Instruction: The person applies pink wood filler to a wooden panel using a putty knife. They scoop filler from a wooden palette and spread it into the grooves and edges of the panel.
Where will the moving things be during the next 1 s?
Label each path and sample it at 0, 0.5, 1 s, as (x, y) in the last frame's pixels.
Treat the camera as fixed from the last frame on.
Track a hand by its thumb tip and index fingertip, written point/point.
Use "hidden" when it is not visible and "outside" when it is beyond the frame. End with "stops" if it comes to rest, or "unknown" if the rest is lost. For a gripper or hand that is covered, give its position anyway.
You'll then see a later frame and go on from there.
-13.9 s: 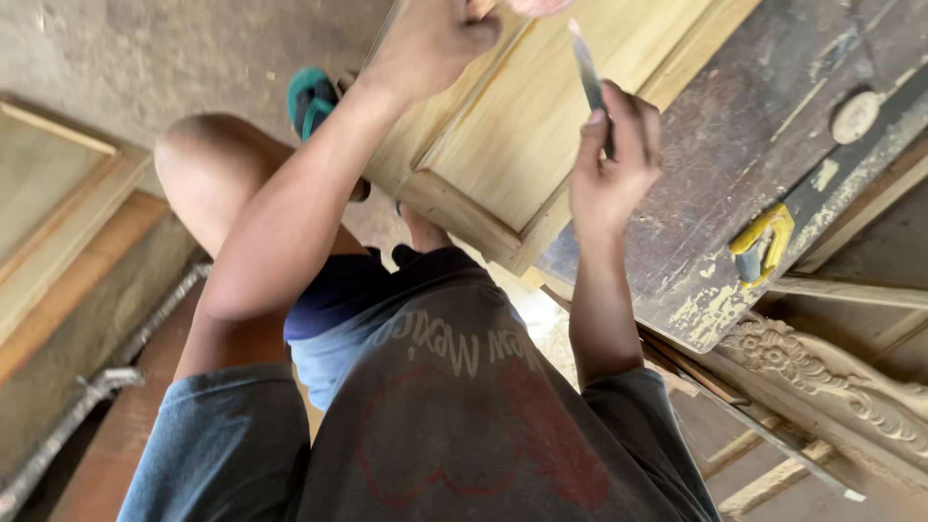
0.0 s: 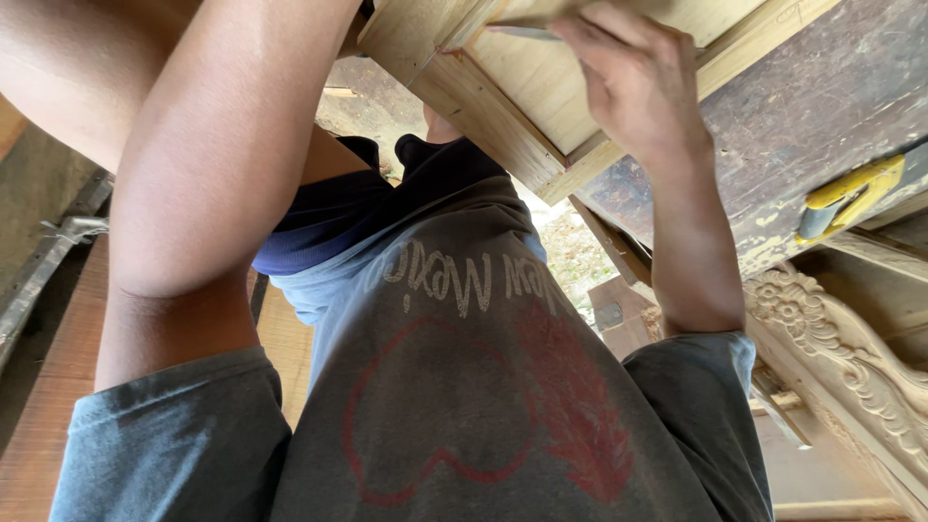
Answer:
narrow metal putty knife: (534, 32) outside outside
right hand: (595, 39)/(561, 36) (600, 66)/(564, 76) (756, 9)/outside

